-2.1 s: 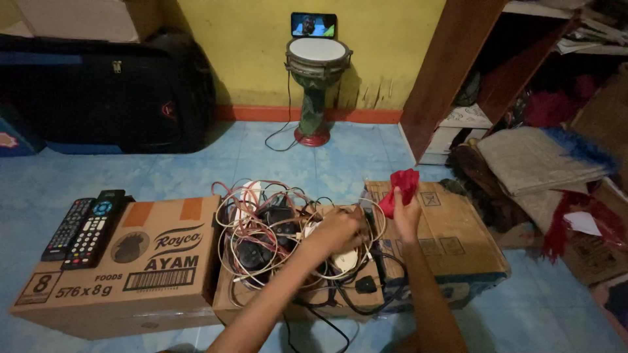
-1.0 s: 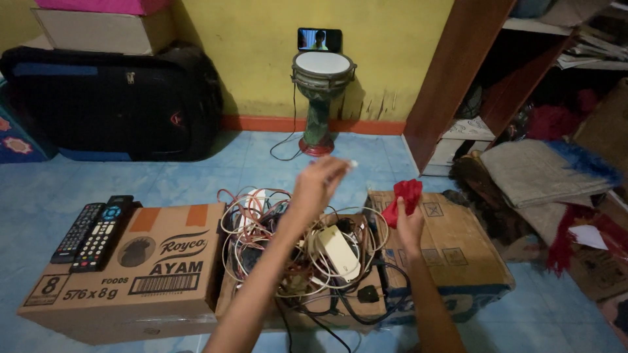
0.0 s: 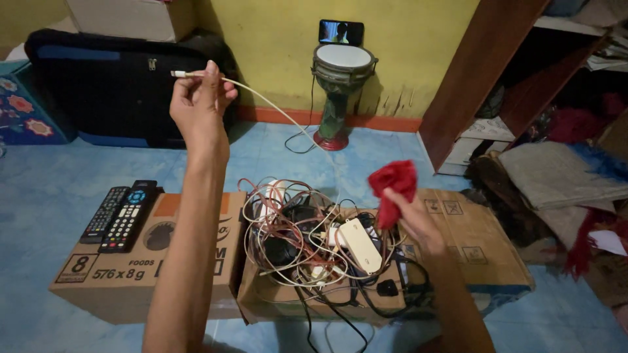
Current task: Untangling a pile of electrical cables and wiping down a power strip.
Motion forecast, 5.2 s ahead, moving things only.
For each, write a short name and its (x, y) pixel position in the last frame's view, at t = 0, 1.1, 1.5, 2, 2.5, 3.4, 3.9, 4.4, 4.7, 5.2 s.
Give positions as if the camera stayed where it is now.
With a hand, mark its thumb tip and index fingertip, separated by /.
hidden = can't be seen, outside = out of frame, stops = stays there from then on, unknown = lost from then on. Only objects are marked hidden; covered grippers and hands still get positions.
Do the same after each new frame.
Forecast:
red cloth: (392, 187) (356, 113) (342, 105) (336, 91) (371, 87) (279, 249) (273, 236) (282, 214) (305, 183) (320, 174)
white charging cable: (280, 111) (293, 36) (284, 38) (283, 90) (303, 110) (187, 101) (190, 102) (194, 116) (243, 150) (275, 156)
left hand: (209, 66)/(209, 74) (227, 104)/(242, 102) (273, 137)/(279, 154) (332, 178)/(327, 171) (329, 183)/(322, 187) (189, 86)/(213, 85) (168, 85)/(193, 84) (174, 99)/(195, 98) (234, 133)/(246, 146) (280, 201)/(276, 181)
right hand: (387, 190)/(386, 176) (351, 118)/(345, 113) (337, 110)/(333, 106) (330, 98)/(329, 102) (361, 89)/(353, 82) (276, 258)/(261, 224) (269, 244)/(263, 227) (277, 223)/(273, 213) (301, 187)/(298, 190) (318, 173)/(313, 173)

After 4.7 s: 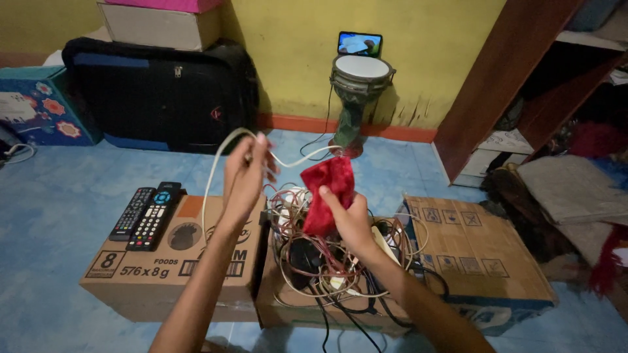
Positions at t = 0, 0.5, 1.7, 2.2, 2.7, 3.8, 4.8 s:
red cloth: (329, 189) (343, 180) (328, 224) (338, 221) (332, 224) (402, 197) (446, 200)
white charging cable: (270, 155) (299, 161) (276, 168) (279, 170) (281, 170) (257, 191) (360, 176)
left hand: (264, 138)/(273, 151) (304, 205)/(299, 186) (274, 189)/(276, 187) (278, 192)/(281, 189) (277, 198)/(280, 192) (239, 172)/(244, 175) (328, 154)/(335, 163)
right hand: (324, 193)/(320, 195) (341, 180)/(336, 179) (328, 225)/(326, 236) (336, 223)/(335, 238) (332, 227)/(330, 234) (401, 195)/(391, 191) (441, 197)/(434, 191)

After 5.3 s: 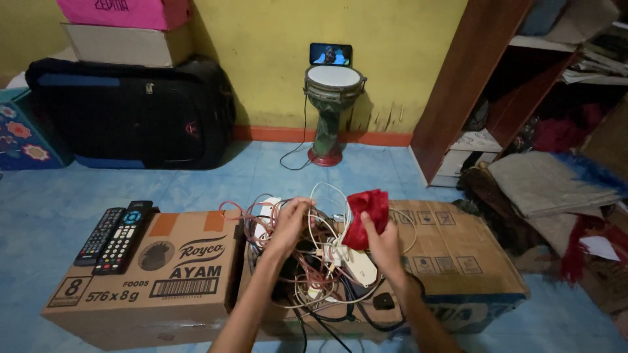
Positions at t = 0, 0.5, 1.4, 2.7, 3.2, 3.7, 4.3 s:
red cloth: (366, 216) (431, 219) (438, 239) stops
white charging cable: (322, 204) (316, 197) (318, 227) (322, 181) (351, 222) (355, 221) (332, 195)
left hand: (306, 202)/(314, 205) (288, 188)/(297, 192) (325, 185)/(327, 182) (299, 184)/(308, 183) (245, 184)/(255, 190) (237, 179)/(251, 178) (304, 194)/(311, 197)
right hand: (367, 216)/(364, 225) (433, 213)/(441, 205) (323, 195)/(323, 182) (352, 159)/(338, 163) (433, 136)/(413, 135) (447, 132)/(428, 133) (371, 183)/(360, 192)

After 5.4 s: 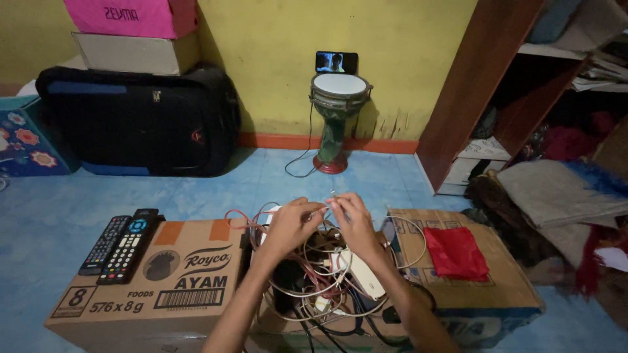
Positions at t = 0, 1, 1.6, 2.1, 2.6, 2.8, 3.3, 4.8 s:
white charging cable: (329, 230) (323, 230) (314, 227) (306, 220) (306, 222) (306, 222) (305, 225) (283, 184)
left hand: (322, 213)/(323, 208) (317, 211)/(318, 206) (304, 200)/(303, 209) (291, 195)/(292, 201) (286, 198)/(289, 205) (283, 198)/(286, 204) (308, 215)/(304, 201) (247, 182)/(261, 191)
right hand: (334, 204)/(329, 200) (328, 208)/(323, 204) (318, 220)/(315, 205) (324, 221)/(316, 211) (322, 215)/(318, 213) (311, 224)/(305, 220) (317, 225)/(307, 211) (341, 212)/(334, 209)

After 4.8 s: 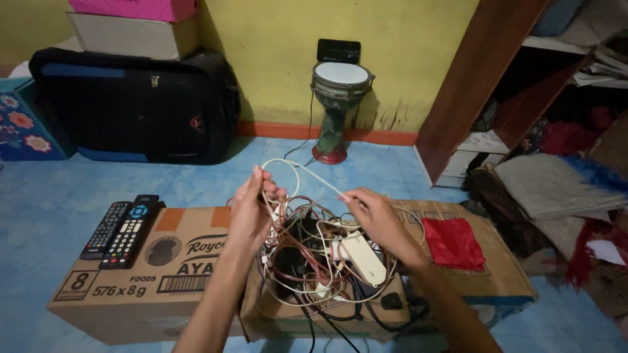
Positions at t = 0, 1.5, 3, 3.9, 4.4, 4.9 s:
white charging cable: (289, 172) (316, 204) (315, 209) (302, 195) (314, 199) (300, 187)
left hand: (254, 168)/(268, 178) (316, 213)/(320, 209) (295, 188)/(295, 209) (288, 183)/(301, 190) (310, 195)/(322, 203) (280, 182)/(291, 188)
right hand: (347, 201)/(340, 198) (322, 237)/(324, 225) (343, 198)/(339, 207) (341, 253)/(347, 250) (339, 247)/(344, 235) (401, 233)/(390, 217)

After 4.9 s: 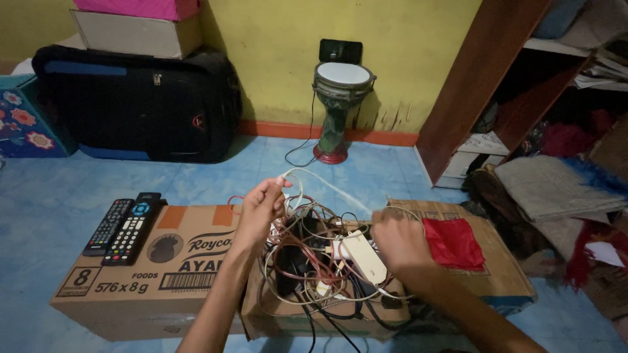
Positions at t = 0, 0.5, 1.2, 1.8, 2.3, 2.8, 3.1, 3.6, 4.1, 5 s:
white charging cable: (299, 186) (321, 209) (335, 215) (308, 199) (298, 194) (334, 215) (327, 238) (332, 239) (332, 236) (326, 214)
left hand: (280, 181)/(291, 187) (320, 201)/(325, 207) (319, 198)/(331, 214) (283, 178)/(292, 193) (274, 176)/(287, 186) (329, 209)/(335, 219) (324, 210)/(335, 222) (319, 212)/(327, 233) (324, 216)/(331, 232) (323, 199)/(327, 205)
right hand: (399, 233)/(389, 217) (331, 246)/(329, 237) (338, 206)/(339, 197) (346, 210)/(335, 215) (357, 257)/(333, 228) (316, 264)/(320, 252) (315, 247)/(319, 225) (326, 237)/(325, 224) (345, 210)/(341, 207) (337, 199)/(330, 201)

